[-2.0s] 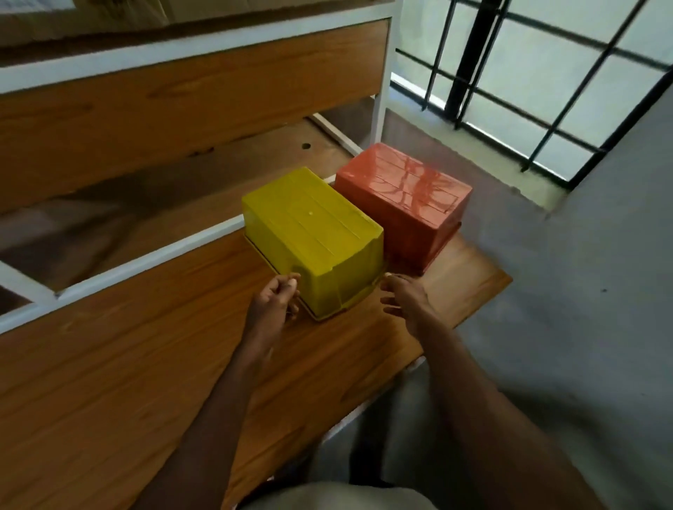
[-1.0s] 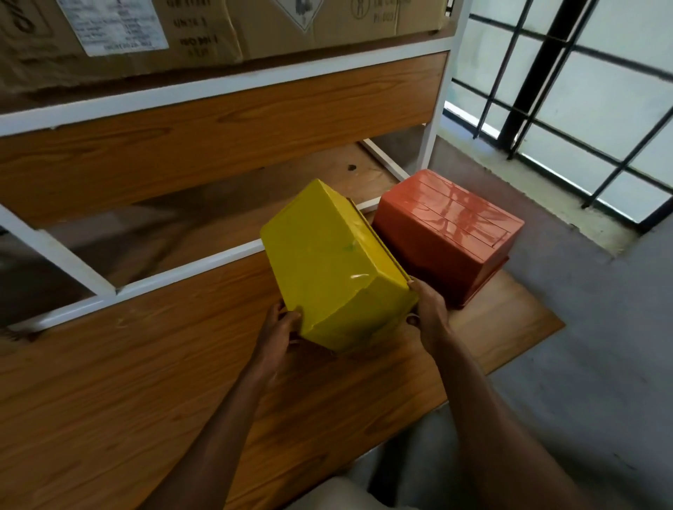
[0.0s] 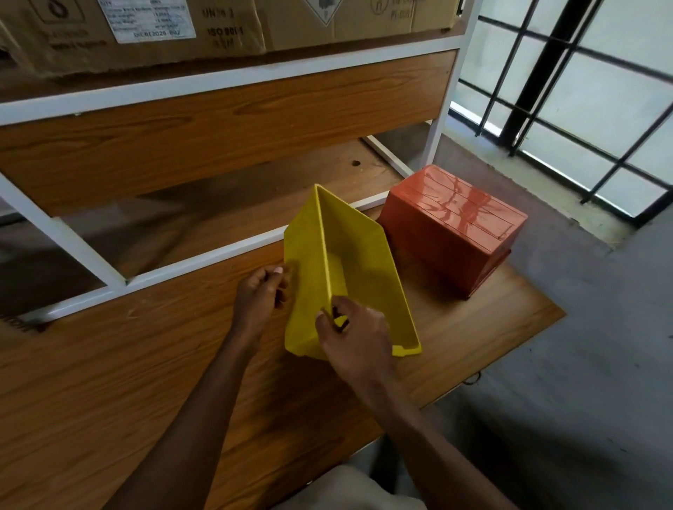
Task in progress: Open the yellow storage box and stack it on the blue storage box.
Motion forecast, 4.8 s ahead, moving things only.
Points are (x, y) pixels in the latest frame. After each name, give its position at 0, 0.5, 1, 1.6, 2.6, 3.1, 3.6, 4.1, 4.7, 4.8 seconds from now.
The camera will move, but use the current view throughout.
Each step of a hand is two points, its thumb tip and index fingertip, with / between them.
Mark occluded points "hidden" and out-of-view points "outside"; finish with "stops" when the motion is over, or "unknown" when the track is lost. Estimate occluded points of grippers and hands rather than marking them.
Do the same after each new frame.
yellow storage box: (345, 276) (322, 292) (321, 297) (317, 304) outside outside outside outside hidden hidden
left hand: (278, 270)/(289, 271) (264, 284)/(269, 293) (261, 282)/(268, 289) (254, 295)/(255, 288) outside outside outside outside unknown
right hand: (319, 307)/(328, 301) (274, 329)/(284, 325) (349, 274)/(364, 259) (369, 277)/(360, 276) (100, 429)/(87, 443) outside outside outside unknown

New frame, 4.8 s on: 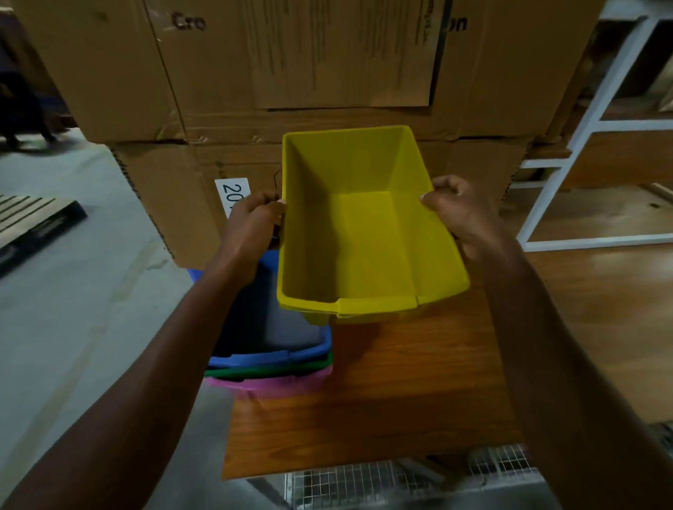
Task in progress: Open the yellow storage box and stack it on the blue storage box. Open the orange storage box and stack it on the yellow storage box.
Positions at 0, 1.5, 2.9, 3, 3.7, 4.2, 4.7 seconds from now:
yellow storage box: (365, 223) (250, 217) (263, 282) stops
left hand: (282, 204)/(295, 205) (183, 183)/(180, 207) (196, 261)/(215, 256) (197, 261)/(214, 255) (207, 255)/(206, 253) (261, 235)/(269, 241) (470, 343)/(480, 354)
right hand: (420, 192)/(420, 185) (332, 187)/(331, 178) (327, 253)/(321, 249) (327, 255)/(323, 249) (329, 254)/(327, 248) (392, 290)/(381, 284) (547, 427)/(533, 424)

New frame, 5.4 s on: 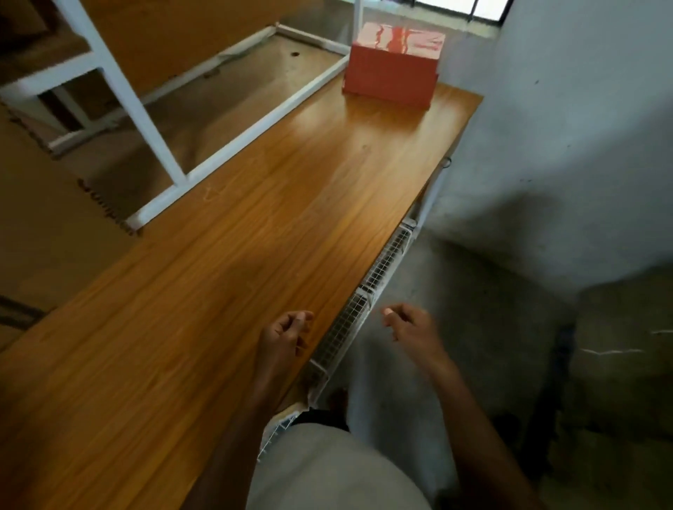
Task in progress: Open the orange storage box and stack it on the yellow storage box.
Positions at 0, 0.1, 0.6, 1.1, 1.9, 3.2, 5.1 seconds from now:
orange storage box: (393, 65) (393, 65) (393, 65) (393, 65) (398, 65) (413, 49) (401, 83)
left hand: (300, 315)/(314, 318) (326, 281)/(338, 286) (408, 171)/(416, 176) (410, 136)/(417, 138) (414, 53)/(392, 60) (388, 64)/(364, 69) (393, 69)/(376, 76)
right hand: (385, 310)/(379, 312) (402, 284)/(397, 285) (457, 181)/(452, 180) (455, 112)/(449, 116) (450, 64)/(444, 72) (456, 16)/(449, 24) (426, 38)/(420, 45)

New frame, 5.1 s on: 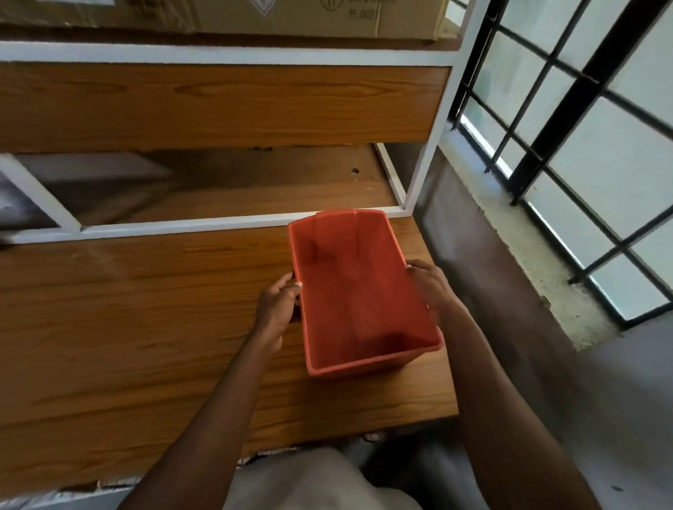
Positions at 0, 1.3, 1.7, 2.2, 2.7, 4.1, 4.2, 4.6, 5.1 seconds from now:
orange storage box: (360, 292) outside outside outside outside outside outside outside outside
left hand: (299, 280)/(291, 270) outside outside outside outside unknown
right hand: (402, 271)/(393, 271) outside outside outside outside unknown

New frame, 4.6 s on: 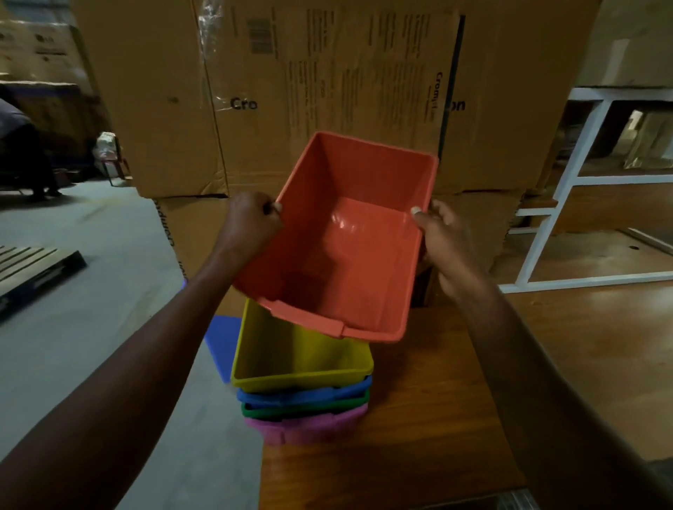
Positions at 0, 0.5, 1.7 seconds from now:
orange storage box: (342, 240) (296, 282) (299, 308)
left hand: (275, 203)/(275, 221) (230, 242)/(237, 258) (240, 283)/(248, 300)
right hand: (417, 208)/(414, 202) (350, 231)/(345, 242) (348, 273)/(341, 282)

